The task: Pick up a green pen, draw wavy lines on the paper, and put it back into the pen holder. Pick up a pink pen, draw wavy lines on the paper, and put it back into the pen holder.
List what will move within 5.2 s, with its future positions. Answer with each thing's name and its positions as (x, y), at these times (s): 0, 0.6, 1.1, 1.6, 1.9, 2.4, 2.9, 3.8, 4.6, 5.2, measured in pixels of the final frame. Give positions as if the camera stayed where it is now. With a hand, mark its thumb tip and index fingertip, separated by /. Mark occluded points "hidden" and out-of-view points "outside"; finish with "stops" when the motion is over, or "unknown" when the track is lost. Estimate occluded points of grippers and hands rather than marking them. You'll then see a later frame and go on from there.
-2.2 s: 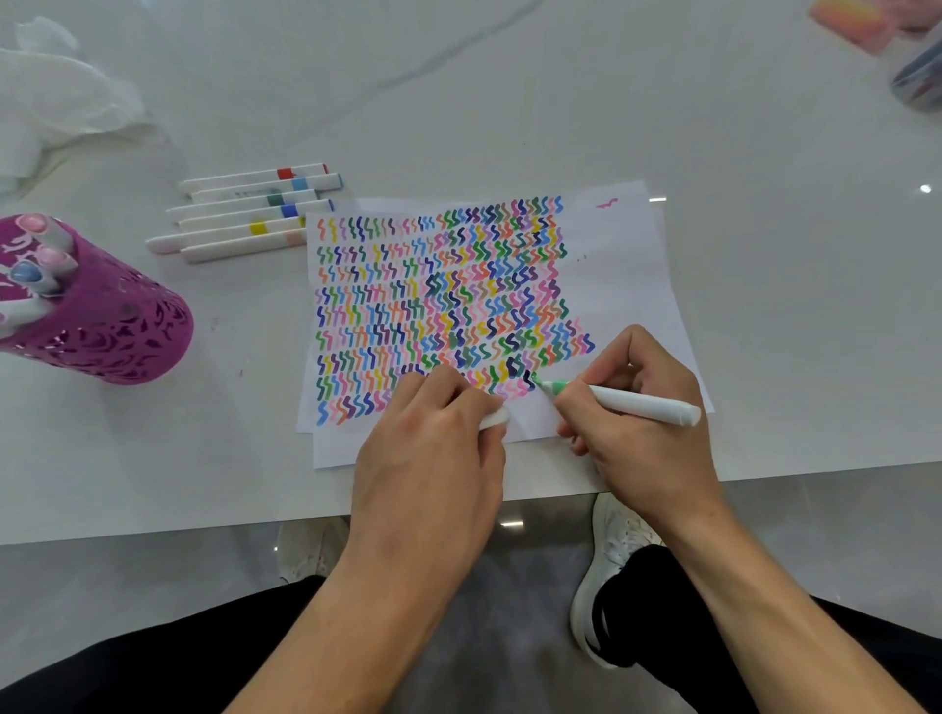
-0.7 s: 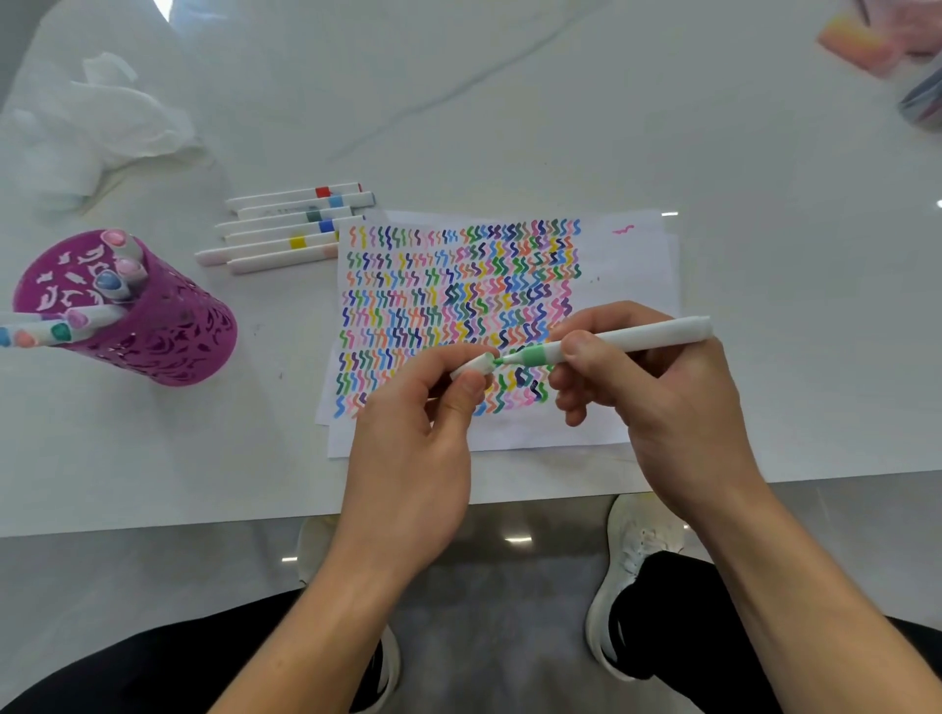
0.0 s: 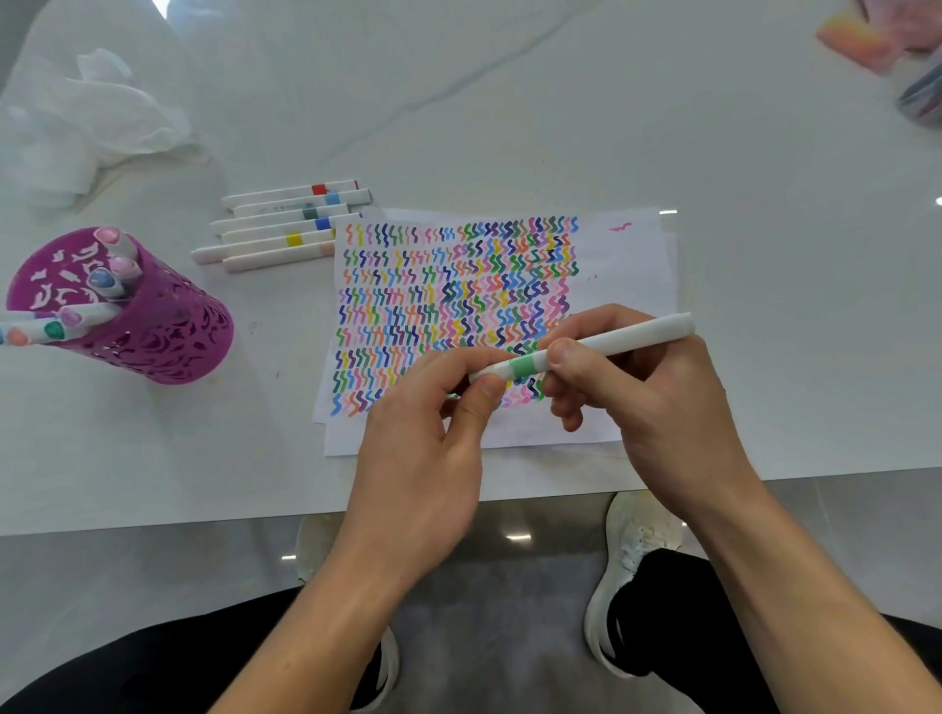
white marker with green band: (586, 347) (564, 344) (311, 269) (33, 232) (92, 277) stops
white marker with pale pink band: (280, 256) (280, 256) (280, 256) (280, 256) (280, 256) (280, 256) (280, 256) (309, 255) (519, 370) (554, 390)
left hand: (501, 369)/(523, 366) (480, 371)/(504, 357) (298, 282)/(277, 254) outside (53, 265)/outside (135, 287)/(51, 204) (308, 295)/(312, 227) (297, 268)/(290, 253) (515, 358)/(501, 344) (526, 386)/(540, 403)
right hand: (555, 342)/(544, 349) (521, 345)/(513, 355) (545, 296)/(532, 283) (529, 340)/(518, 327) (524, 338)/(513, 322) (530, 333)/(517, 316) (565, 337)/(555, 323) (587, 338)/(580, 326) (524, 369)/(508, 353) (534, 387)/(567, 402)

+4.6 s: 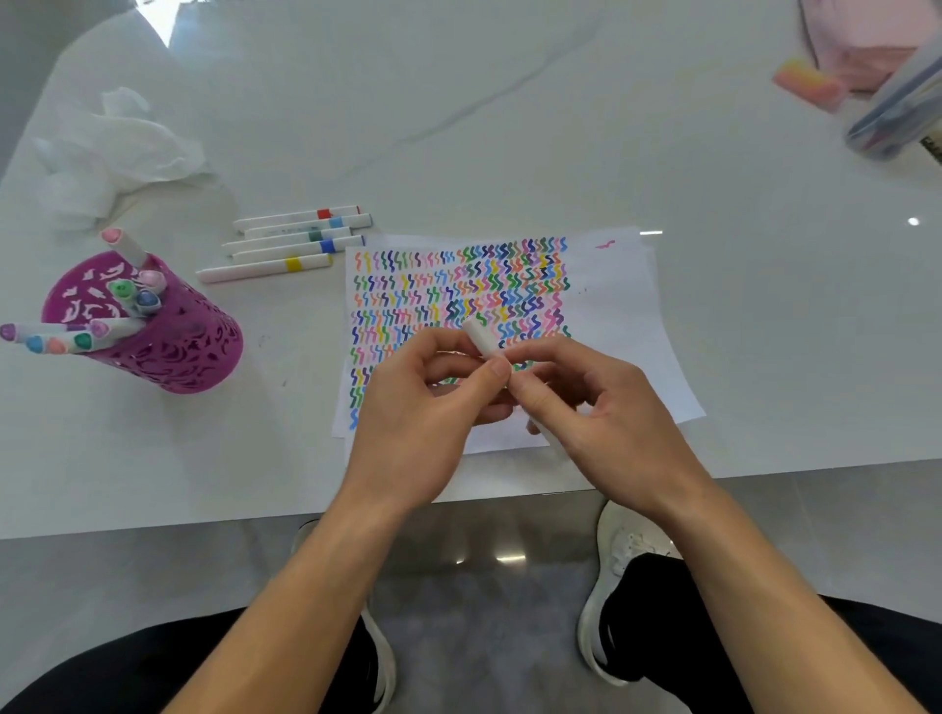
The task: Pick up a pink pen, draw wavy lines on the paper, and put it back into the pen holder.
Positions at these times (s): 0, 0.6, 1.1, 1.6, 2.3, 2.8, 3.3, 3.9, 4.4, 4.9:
white marker with pale pink band: (508, 375) (541, 394) (553, 402) (598, 326) (622, 402) (619, 409) (624, 411) (620, 354) (583, 336) (538, 344)
left hand: (503, 364)/(491, 352) (514, 390)/(527, 406) (507, 388)/(527, 394) (486, 363)/(491, 356) (507, 396)/(504, 384) (498, 395)/(494, 389) (492, 393)/(488, 384) (485, 386)/(485, 367) (458, 378)/(475, 365) (445, 374)/(463, 359)
right hand: (512, 373)/(497, 359) (521, 391)/(552, 405) (520, 398)/(589, 430) (597, 340)/(574, 319) (579, 379)/(590, 376) (564, 385)/(593, 398) (568, 397)/(598, 406) (581, 351)/(563, 343) (550, 337)/(522, 342) (515, 341)/(484, 354)

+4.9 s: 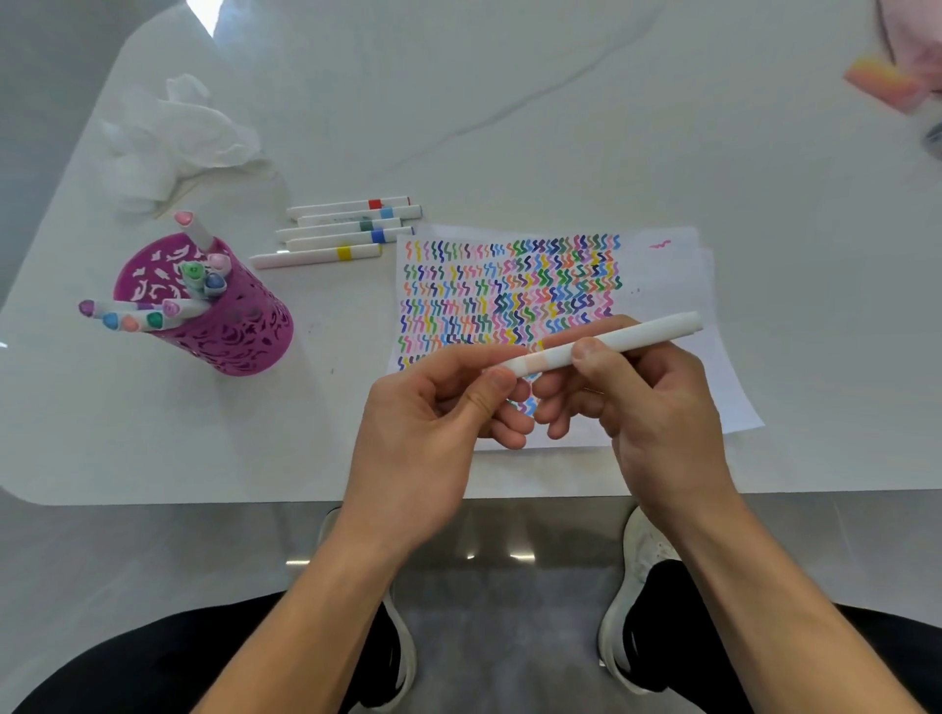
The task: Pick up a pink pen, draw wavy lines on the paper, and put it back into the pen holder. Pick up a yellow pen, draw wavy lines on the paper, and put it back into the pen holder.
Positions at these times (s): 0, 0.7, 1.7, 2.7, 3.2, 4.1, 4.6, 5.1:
white marker with pale pink band: (601, 345) (400, 291) (211, 262) (196, 261) stops
white marker with yellow band: (315, 256) (315, 256) (315, 256) (315, 256) (306, 256) (368, 252) (533, 356) (579, 396)
left hand: (504, 370)/(523, 356) (383, 290)/(364, 273) (177, 255)/(194, 237) (382, 294)/(387, 257) (359, 281)/(354, 237) (361, 241)/(367, 229) (476, 326)/(488, 298) (544, 389)/(554, 390)
right hand: (579, 340)/(545, 352) (547, 344)/(538, 331) (532, 352)/(533, 335) (591, 341)/(589, 325) (585, 337)/(584, 322) (578, 347)/(575, 333) (538, 374)/(555, 324) (552, 396)/(558, 396)

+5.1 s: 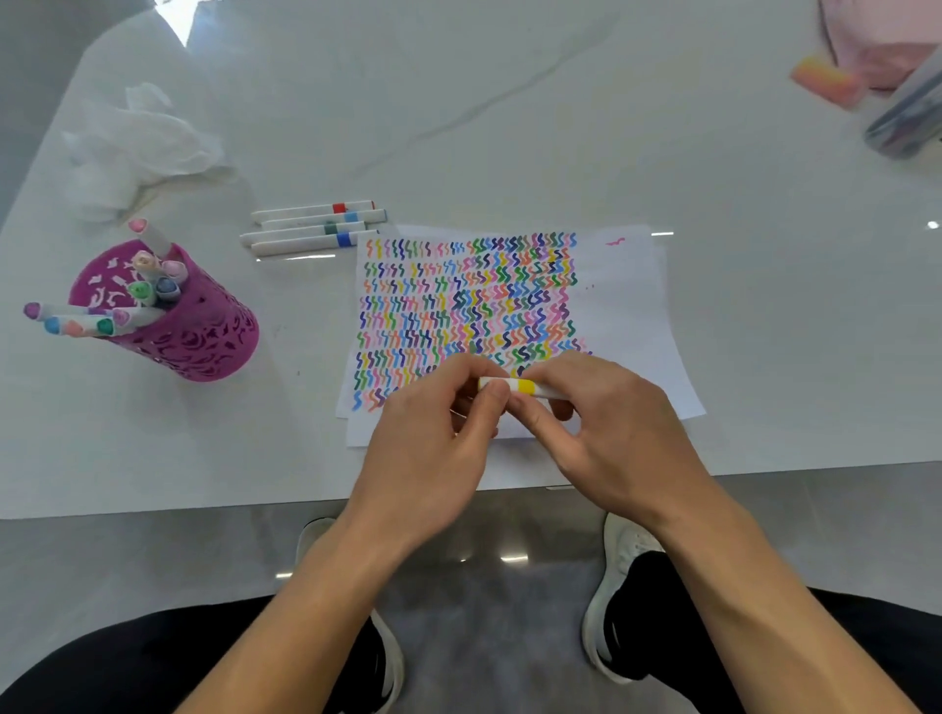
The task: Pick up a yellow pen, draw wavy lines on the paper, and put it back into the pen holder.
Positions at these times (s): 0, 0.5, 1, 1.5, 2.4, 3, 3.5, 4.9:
white marker with yellow band: (537, 389) (568, 418) (591, 400) (586, 361) (635, 391) (639, 394) (644, 377) (605, 366)
paper with colorful wavy lines: (515, 330) (515, 330) (515, 330) (515, 330) (515, 330) (515, 330) (515, 330) (501, 343)
left hand: (502, 383)/(511, 384) (511, 395)/(538, 398) (511, 373)/(528, 374) (523, 388)/(523, 382) (525, 415)/(521, 412) (524, 413)/(518, 411) (524, 415)/(520, 407) (511, 392)/(514, 374)
right hand: (510, 390)/(519, 390) (532, 407)/(573, 428) (556, 386)/(567, 382) (604, 377)/(593, 331) (586, 376)/(603, 380) (595, 383)/(609, 393) (616, 347)/(603, 333) (567, 353)/(574, 307)

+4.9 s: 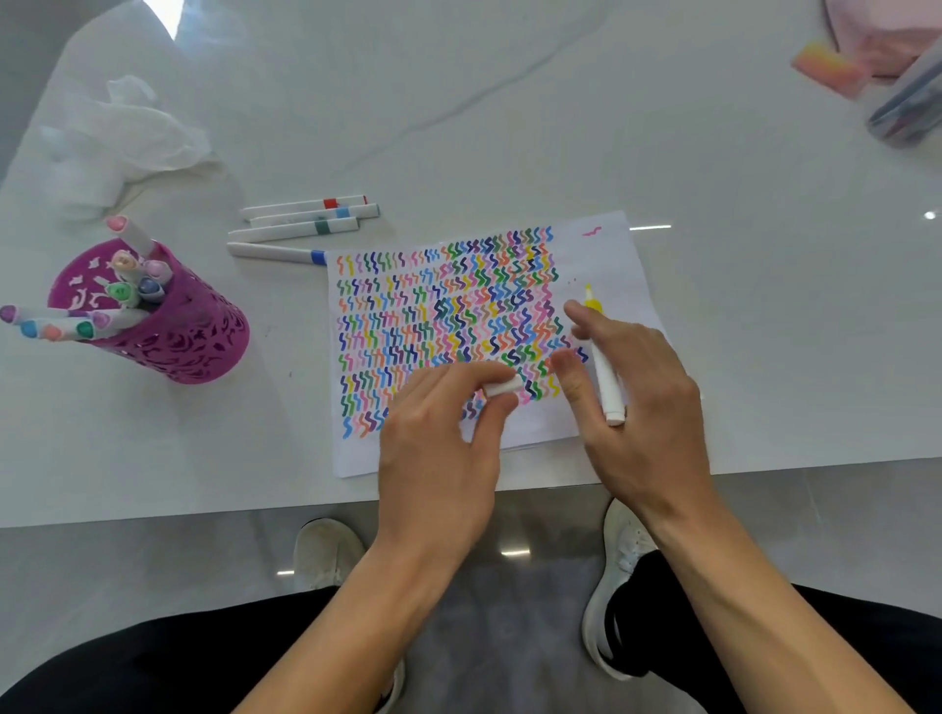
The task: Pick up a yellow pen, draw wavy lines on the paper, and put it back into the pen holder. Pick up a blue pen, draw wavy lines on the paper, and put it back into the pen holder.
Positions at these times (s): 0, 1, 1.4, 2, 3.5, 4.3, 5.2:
white marker with yellow band: (605, 364) (578, 343) (567, 347) (445, 308) hidden (139, 270) (139, 270)
white marker with dark blue band: (281, 253) (281, 253) (281, 253) (281, 253) (281, 253) (280, 254) (287, 296)
left hand: (509, 391)/(511, 372) (479, 371)/(505, 356) (469, 369)/(496, 392) (403, 331)/(387, 314) (194, 299)/(164, 219) (334, 283)/(321, 242) (310, 293)/(305, 282)
right hand: (566, 350)/(572, 302) (543, 346)/(533, 342) (536, 356)/(514, 350) (538, 329)/(530, 309) (541, 339)/(533, 315) (558, 357)/(549, 344) (550, 367)/(551, 353)

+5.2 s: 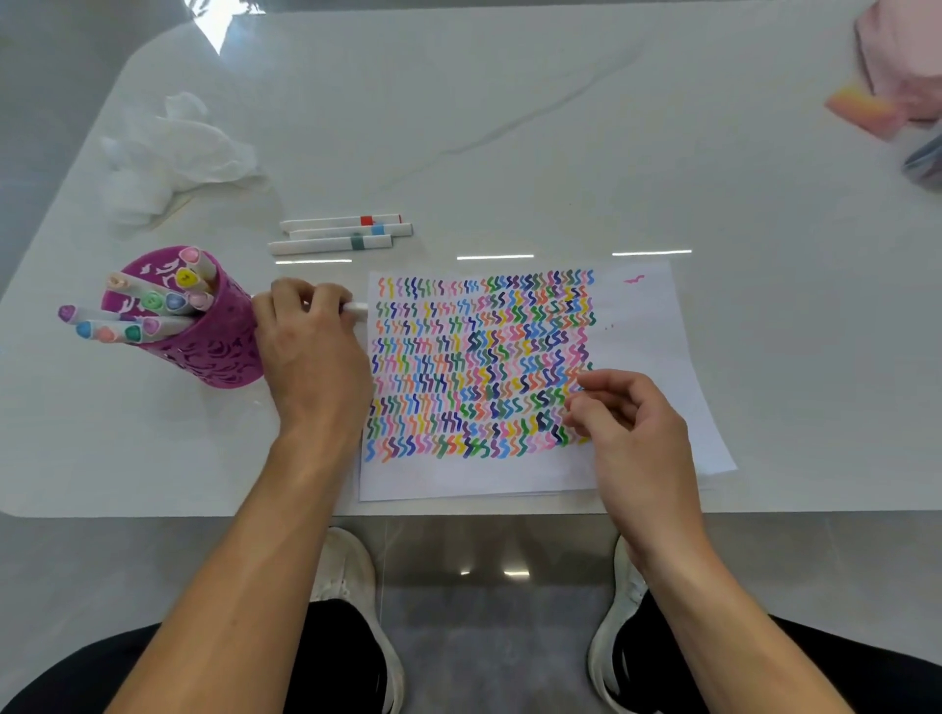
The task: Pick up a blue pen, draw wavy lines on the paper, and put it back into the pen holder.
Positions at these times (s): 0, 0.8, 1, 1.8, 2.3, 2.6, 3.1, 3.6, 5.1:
white marker with dark blue band: (316, 306) (457, 309) (501, 374) (610, 455) (625, 451) (625, 438) (625, 408) (664, 443) (690, 386)
left hand: (343, 307)/(339, 296) (459, 309)/(457, 252) (502, 353)/(509, 286) (549, 425)/(576, 434) (542, 413)/(573, 419) (537, 397)/(558, 399) (540, 434)/(541, 429) (539, 444)/(536, 431) (525, 425)/(538, 406)
right hand: (575, 393)/(577, 380) (548, 383)/(553, 363) (527, 390)/(527, 363) (562, 443)/(594, 468) (573, 431)/(627, 469) (586, 414)/(592, 419) (612, 419)/(610, 378) (607, 420)/(620, 425) (612, 389)/(619, 376)

